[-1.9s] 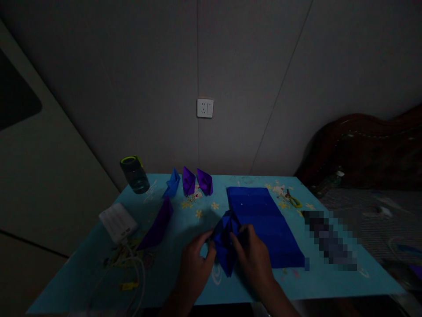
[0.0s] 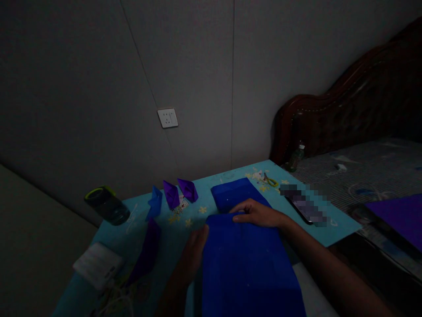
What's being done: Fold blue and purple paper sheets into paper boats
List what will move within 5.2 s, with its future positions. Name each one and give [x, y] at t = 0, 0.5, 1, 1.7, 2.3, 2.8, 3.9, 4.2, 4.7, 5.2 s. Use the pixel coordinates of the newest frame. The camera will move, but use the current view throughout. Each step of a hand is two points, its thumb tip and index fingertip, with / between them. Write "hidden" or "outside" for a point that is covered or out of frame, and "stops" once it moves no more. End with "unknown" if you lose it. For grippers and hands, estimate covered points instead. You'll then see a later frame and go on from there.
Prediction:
dark blue origami paper: [245, 269] [223, 262] [223, 264] [226, 243] [234, 225] [247, 219] [247, 213] stops
purple origami paper: [148, 251] [148, 251] [148, 251] [148, 251] [148, 251] [148, 251] [148, 251] [152, 236] [169, 233] [216, 245]
left hand: [208, 223]/[218, 235] [189, 221]/[191, 232] [191, 222]/[188, 237] [198, 231]/[197, 227] [209, 230]/[209, 225] [235, 244]/[224, 227] [237, 251]/[242, 251] [164, 248]/[161, 238] [167, 255]/[172, 250] [218, 261]/[222, 248]
right hand: [234, 220]/[227, 221] [250, 213]/[250, 218] [250, 216]/[239, 214] [254, 193]/[258, 196] [256, 230]/[253, 217] [272, 218]/[273, 204] [236, 222]/[234, 207] [238, 219]/[235, 207] [213, 246]/[206, 231] [219, 230]/[210, 221]

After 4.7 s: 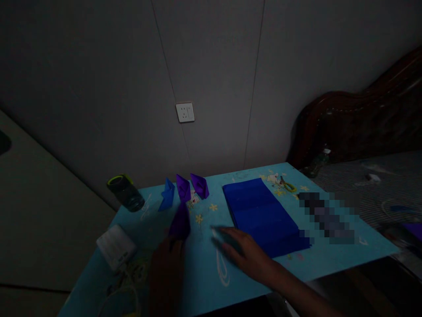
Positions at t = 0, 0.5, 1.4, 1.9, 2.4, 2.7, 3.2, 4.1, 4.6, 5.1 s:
purple origami paper: [179, 225] [226, 245] [223, 247] [231, 249] [232, 249] [230, 251] [229, 253] [225, 248] [217, 234] [219, 249]
left hand: [178, 246]/[182, 242] [229, 262]/[234, 250] [216, 247]/[215, 236] [219, 247]/[227, 239] [220, 258]/[232, 247] [219, 255]/[231, 241] [215, 249]/[227, 237] [218, 242]/[224, 236] [220, 240]/[224, 236] [215, 240]/[220, 229]
right hand: [224, 246]/[217, 229] [231, 230]/[222, 220] [234, 233]/[232, 241] [234, 247]/[227, 224] [233, 245]/[227, 224] [237, 255]/[226, 224] [231, 245]/[227, 224] [228, 244]/[225, 224] [228, 242]/[221, 226] [233, 234]/[231, 227]

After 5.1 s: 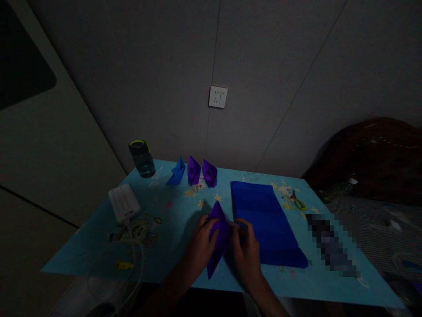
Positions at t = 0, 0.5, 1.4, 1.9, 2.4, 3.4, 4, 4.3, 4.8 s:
purple origami paper: [219, 238] [221, 242] [218, 239] [221, 242] [226, 242] [222, 235] [227, 231] [226, 231] [230, 233]
left hand: [215, 228]/[222, 220] [217, 231]/[225, 223] [220, 228]/[221, 223] [217, 227]/[223, 219] [221, 231]/[229, 221] [216, 225]/[221, 216] [223, 240]/[233, 238] [226, 245]/[234, 230] [225, 243]/[233, 234]
right hand: [235, 229]/[234, 222] [232, 227]/[234, 223] [229, 230]/[227, 234] [227, 229]/[227, 220] [229, 232]/[228, 230] [237, 227]/[233, 230] [241, 223]/[238, 223] [231, 227]/[236, 215] [233, 235]/[237, 211]

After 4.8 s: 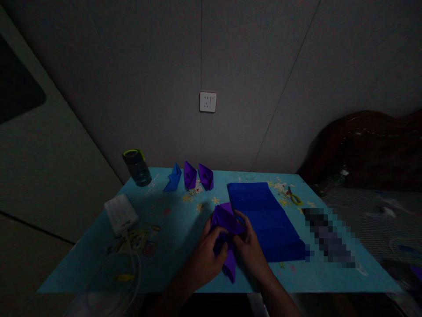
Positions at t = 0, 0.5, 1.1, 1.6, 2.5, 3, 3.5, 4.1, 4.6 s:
purple origami paper: [228, 234] [228, 240] [231, 243] [229, 245] [230, 244] [233, 240] [229, 243] [222, 245] [226, 226]
left hand: [224, 244]/[231, 234] [221, 242]/[230, 240] [224, 248]/[229, 227] [218, 234]/[223, 218] [212, 231]/[218, 217] [210, 226]/[213, 222] [205, 224]/[206, 216] [195, 221]/[196, 212] [182, 212]/[181, 210]
right hand: [231, 236]/[234, 211] [234, 240]/[230, 214] [231, 248]/[228, 221] [231, 241]/[227, 227] [239, 230]/[233, 239] [251, 230]/[244, 236] [249, 229]/[243, 229] [241, 227]/[228, 224] [266, 215]/[258, 217]

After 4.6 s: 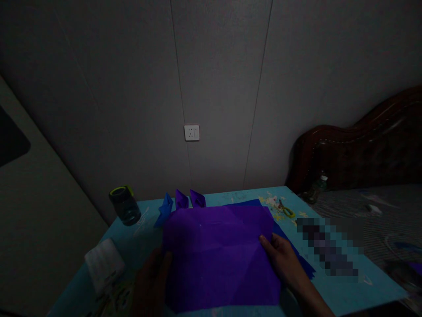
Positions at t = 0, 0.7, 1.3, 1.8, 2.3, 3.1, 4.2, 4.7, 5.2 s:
purple origami paper: [221, 256] [215, 274] [214, 254] [226, 240] [245, 256] [262, 243] [257, 243] [259, 245] [257, 252]
left hand: [173, 250]/[173, 247] [179, 257]/[178, 251] [174, 254]/[172, 248] [198, 259]/[191, 251] [208, 263]/[210, 274] [247, 273]/[250, 269] [263, 284]/[264, 270] [241, 264]/[238, 249] [231, 250]/[227, 241]
right hand: [258, 236]/[252, 239] [259, 236]/[254, 244] [272, 228]/[271, 219] [240, 265]/[235, 264] [266, 262]/[273, 278] [288, 252]/[283, 241] [254, 202]/[254, 198] [280, 232]/[279, 227] [276, 237]/[274, 234]

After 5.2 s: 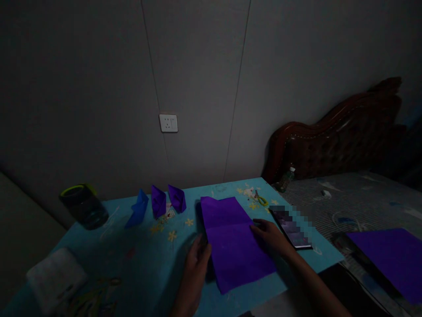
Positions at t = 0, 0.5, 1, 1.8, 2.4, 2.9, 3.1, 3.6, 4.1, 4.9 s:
purple origami paper: [233, 241] [223, 254] [216, 250] [219, 231] [221, 226] stops
purple paper boat: [177, 199] [177, 199] [177, 199] [177, 199] [176, 206] [173, 228] [174, 232] [182, 240] [183, 241] [183, 238]
left hand: [208, 243]/[205, 234] [197, 256]/[196, 243] [196, 249]/[198, 244] [174, 228]/[179, 233] [167, 228]/[168, 220] [165, 230]/[165, 227] [167, 231]/[165, 227] [175, 235]/[177, 223] [175, 235]/[178, 223] [166, 230]/[167, 220]
right hand: [250, 225]/[249, 222] [245, 232]/[241, 238] [240, 230]/[238, 222] [214, 217]/[211, 206] [189, 219]/[188, 220] [174, 264]/[167, 259] [181, 247]/[173, 244] [188, 235]/[187, 225] [187, 235]/[191, 221] [194, 226]/[191, 223]

